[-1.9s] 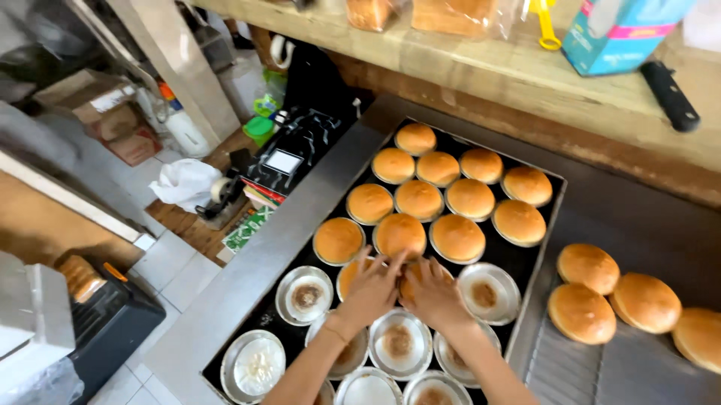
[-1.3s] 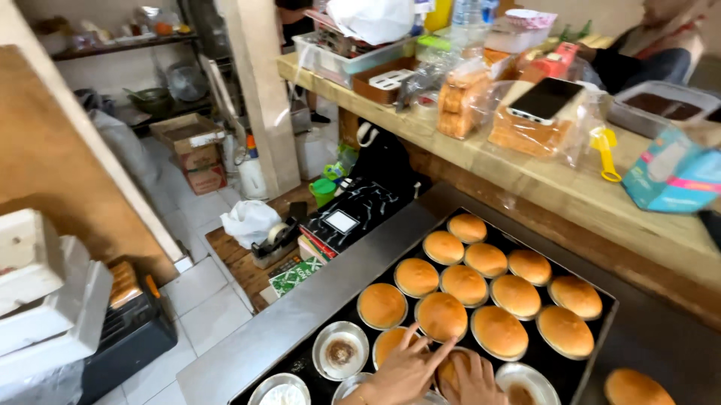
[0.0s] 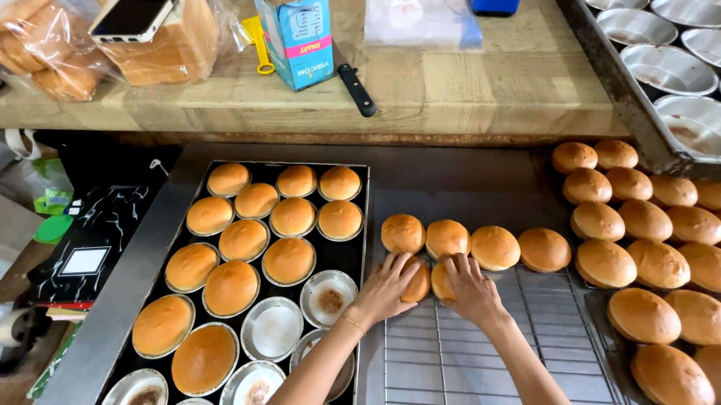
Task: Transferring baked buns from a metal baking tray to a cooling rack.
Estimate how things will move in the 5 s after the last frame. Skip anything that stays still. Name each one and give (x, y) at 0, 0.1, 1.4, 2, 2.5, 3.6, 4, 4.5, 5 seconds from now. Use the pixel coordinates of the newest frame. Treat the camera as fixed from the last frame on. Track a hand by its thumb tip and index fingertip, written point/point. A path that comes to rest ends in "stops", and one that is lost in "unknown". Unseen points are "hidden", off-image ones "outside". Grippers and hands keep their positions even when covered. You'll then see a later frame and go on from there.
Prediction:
golden baked bun: (204, 359) (204, 359) (200, 353) (197, 359) (193, 361) (539, 323) (503, 290) (503, 286) hidden
left hand: (414, 303)/(419, 266) (415, 305)/(419, 267) outside/(111, 368) outside/(112, 356) outside/(132, 363) (371, 347)/(391, 320) (465, 315)/(484, 276) (453, 343)/(471, 292) outside/(124, 384)
right hand: (446, 306)/(446, 263) (445, 306)/(445, 263) (197, 383)/(183, 350) (186, 384)/(184, 350) (189, 383)/(182, 350) (528, 330)/(557, 303) (494, 314)/(501, 267) (493, 307)/(501, 259) (268, 364)/(248, 323)

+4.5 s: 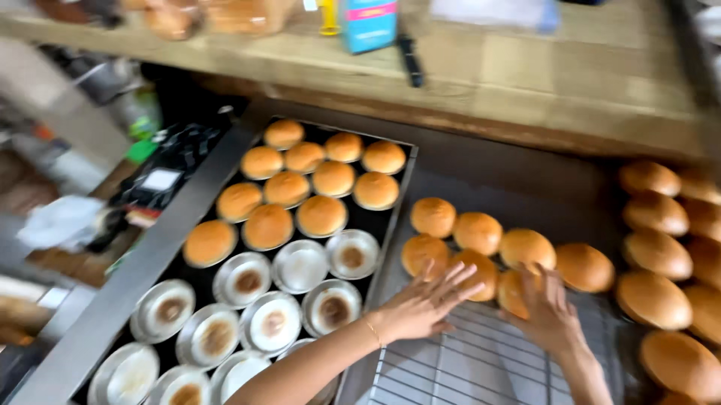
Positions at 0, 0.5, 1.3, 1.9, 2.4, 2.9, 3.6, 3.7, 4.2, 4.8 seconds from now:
golden baked bun: (210, 243) (210, 243) (204, 241) (196, 244) (282, 262) (599, 341) (567, 306) (566, 304) (581, 308) (581, 308)
left hand: (447, 329)/(476, 284) (154, 298)/(160, 282) (150, 270)/(144, 228) (154, 268)/(149, 228) (184, 271)/(197, 242) (418, 307)/(445, 298) (526, 326)/(551, 292) (524, 326)/(550, 295) (432, 337)/(446, 312) (267, 255)/(265, 222)
right hand: (503, 311)/(525, 265) (276, 301)/(266, 261) (195, 259)/(199, 231) (191, 254)/(196, 231) (302, 270)/(291, 249) (578, 352)/(624, 322) (555, 334)/(577, 281) (555, 336)/(576, 280) (503, 315)/(518, 263) (304, 224)/(313, 195)

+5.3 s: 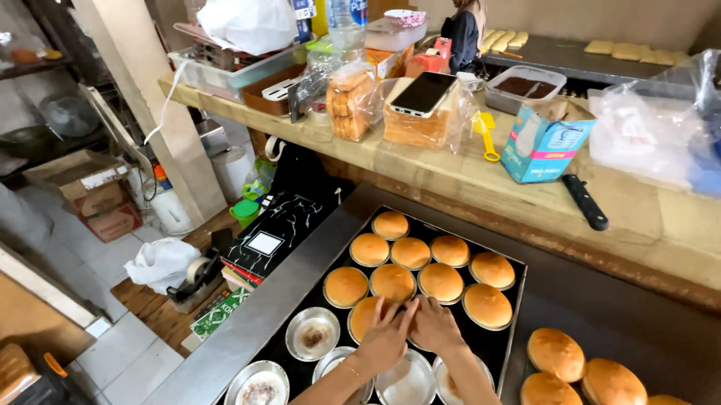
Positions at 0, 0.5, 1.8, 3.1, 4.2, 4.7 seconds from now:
golden baked bun: (421, 320) (431, 326) outside outside outside outside
golden baked bun: (367, 318) (367, 318) (367, 318) (380, 320) outside outside
left hand: (406, 336)/(413, 296) (403, 336)/(413, 296) (357, 342)/(374, 328) (331, 334)/(355, 308) outside (374, 349)/(383, 332)
right hand: (411, 324)/(412, 300) (423, 321)/(431, 305) outside (380, 324)/(387, 303) outside (437, 376)/(444, 333)

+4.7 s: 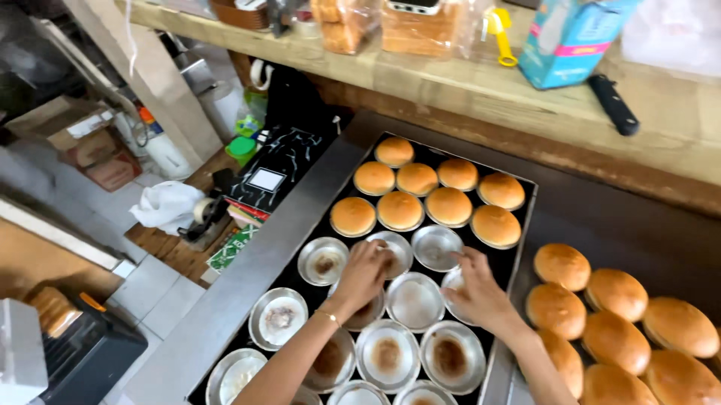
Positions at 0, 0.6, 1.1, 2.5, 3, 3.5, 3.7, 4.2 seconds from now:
golden baked bun: (353, 216) (350, 221) (343, 219) outside outside hidden hidden hidden
left hand: (383, 272)/(391, 256) (321, 239)/(327, 198) (323, 235)/(331, 197) (462, 319)/(489, 309) (373, 239)/(374, 202) (369, 224)/(375, 185) (370, 225)/(381, 187) (371, 224)/(387, 189)
right hand: (445, 291)/(452, 252) (343, 227)/(350, 210) (344, 226)/(346, 207) outside (437, 260)/(437, 227) (384, 222)/(390, 207) (387, 222)/(395, 210) (391, 223)/(397, 208)

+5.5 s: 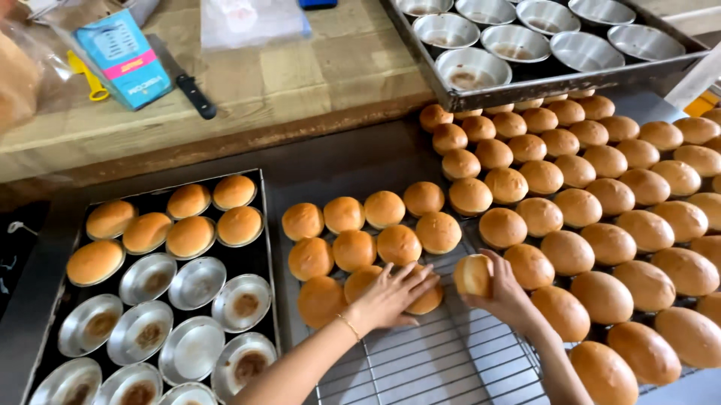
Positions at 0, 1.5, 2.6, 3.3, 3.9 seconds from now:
golden baked bun: (321, 301) (321, 301) (321, 301) (327, 316) (325, 317)
golden baked bun: (364, 286) (364, 286) (364, 286) (366, 299) (374, 303)
left hand: (414, 322)/(433, 275) (420, 252)/(404, 211) (357, 253)/(351, 225) (338, 331)/(332, 282) (327, 276)/(324, 243)
right hand: (465, 300)/(483, 251) (429, 241)/(443, 205) (389, 263)/(393, 219) (368, 320)/(354, 268) (347, 277)/(344, 232)

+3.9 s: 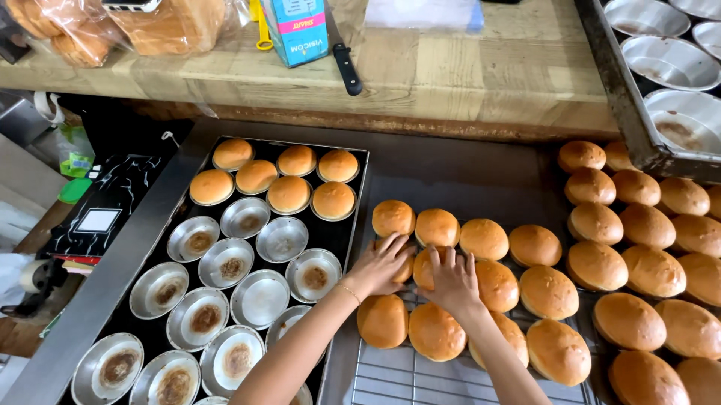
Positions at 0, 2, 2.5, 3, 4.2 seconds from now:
golden baked bun: (434, 270) (455, 278) stops
golden baked bun: (333, 200) (333, 200) (333, 200) (293, 247) (271, 261)
black metal baking tray with round tins: (234, 295) (243, 323) (182, 324) (147, 332) (137, 321)
right hand: (420, 293)/(434, 247) (333, 360)/(347, 324) outside/(248, 385) (260, 270)/(264, 241) (254, 269)/(268, 248)

